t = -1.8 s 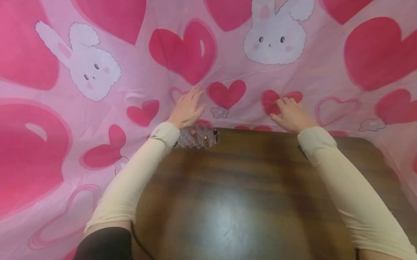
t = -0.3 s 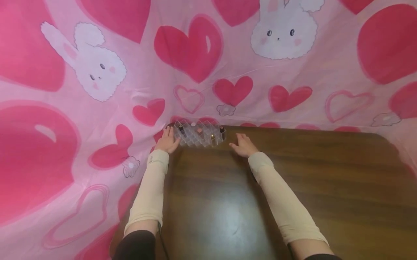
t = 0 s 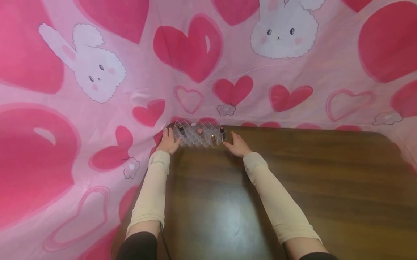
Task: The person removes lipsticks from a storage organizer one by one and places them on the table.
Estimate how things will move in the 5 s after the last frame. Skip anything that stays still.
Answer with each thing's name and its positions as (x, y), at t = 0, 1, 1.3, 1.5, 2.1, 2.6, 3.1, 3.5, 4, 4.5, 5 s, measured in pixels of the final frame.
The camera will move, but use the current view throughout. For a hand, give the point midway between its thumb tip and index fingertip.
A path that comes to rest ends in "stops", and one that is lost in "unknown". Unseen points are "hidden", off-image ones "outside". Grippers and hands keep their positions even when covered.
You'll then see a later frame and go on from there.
clear plastic lipstick organizer: (198, 134) (198, 134) (198, 134) (198, 134) (199, 135) (200, 136) (201, 137) (203, 139) (205, 140) stops
black lipstick with gold-dot cap: (182, 130) (182, 130) (182, 130) (182, 130) (181, 131) (181, 131) (182, 133) (183, 134) (185, 136) (186, 138) (187, 139)
left hand: (174, 133) (178, 133) (178, 133) (179, 133) (179, 135) (180, 136) (180, 135) (180, 135) (181, 137) (184, 141) (184, 140)
right hand: (229, 137) (222, 134) (222, 134) (222, 134) (220, 134) (221, 136) (223, 137) (226, 137) (227, 138) stops

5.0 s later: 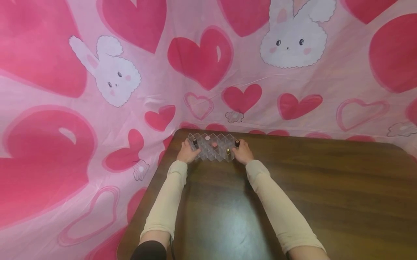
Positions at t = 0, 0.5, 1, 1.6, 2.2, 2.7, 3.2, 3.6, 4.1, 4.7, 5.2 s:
clear plastic lipstick organizer: (214, 147) (215, 148) (217, 149) (219, 152) (222, 153) (225, 155) (226, 156) (227, 157) (230, 159) (233, 160) (236, 163)
black lipstick with gold-dot cap: (195, 144) (196, 145) (198, 146) (200, 147) (202, 148) (204, 149) (205, 150) (206, 152) (208, 153) (211, 155) (214, 158)
left hand: (192, 144) (193, 145) (196, 146) (198, 147) (200, 149) (202, 151) (204, 151) (205, 152) (207, 154) (210, 156) (213, 158)
right hand: (237, 144) (238, 145) (240, 147) (243, 148) (246, 151) (248, 154) (250, 154) (251, 155) (253, 157) (257, 158) (261, 161)

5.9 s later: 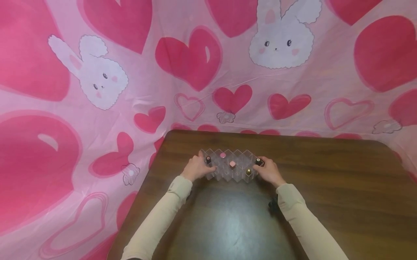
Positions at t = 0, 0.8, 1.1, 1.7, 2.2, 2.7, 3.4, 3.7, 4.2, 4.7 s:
clear plastic lipstick organizer: (232, 165) (236, 168) (237, 169) (241, 171) (244, 173) (246, 175) (251, 177) (252, 178) (255, 180) (258, 182)
black lipstick with gold-dot cap: (208, 161) (211, 163) (212, 164) (217, 165) (219, 167) (222, 169) (225, 171) (226, 172) (229, 174) (232, 175)
left hand: (208, 161) (211, 162) (212, 162) (215, 165) (220, 166) (221, 167) (225, 170) (227, 171) (230, 173) (233, 174)
right hand: (257, 163) (261, 165) (262, 166) (267, 169) (270, 171) (273, 172) (277, 176) (280, 177) (283, 180) (288, 181)

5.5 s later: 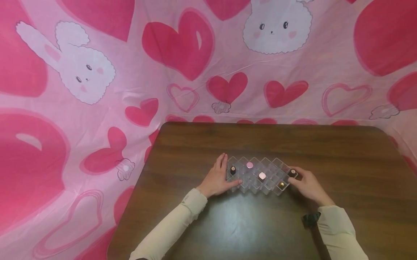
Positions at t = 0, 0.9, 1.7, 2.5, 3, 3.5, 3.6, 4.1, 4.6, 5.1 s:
right hand: (290, 174) (291, 174) (292, 174) (296, 173) (293, 172) (275, 164) (267, 164) (238, 167) (234, 168) (233, 170)

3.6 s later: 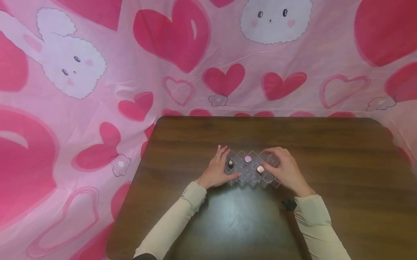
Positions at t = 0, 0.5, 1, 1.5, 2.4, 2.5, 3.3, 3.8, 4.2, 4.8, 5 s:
right hand: (265, 159) (235, 162) (232, 163) stops

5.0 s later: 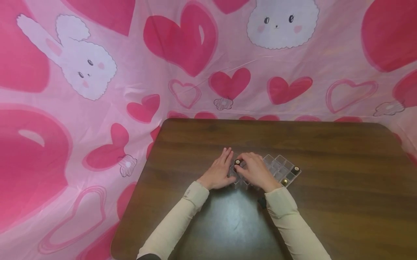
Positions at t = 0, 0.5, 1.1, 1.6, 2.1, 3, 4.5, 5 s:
black lipstick with gold-dot cap: (238, 164) (238, 162) (239, 161) (242, 159) (247, 159) (261, 156) (288, 155) (301, 155)
right hand: (236, 166) (237, 163) (237, 162) (241, 159) (247, 158) (262, 155) (292, 153) (306, 153)

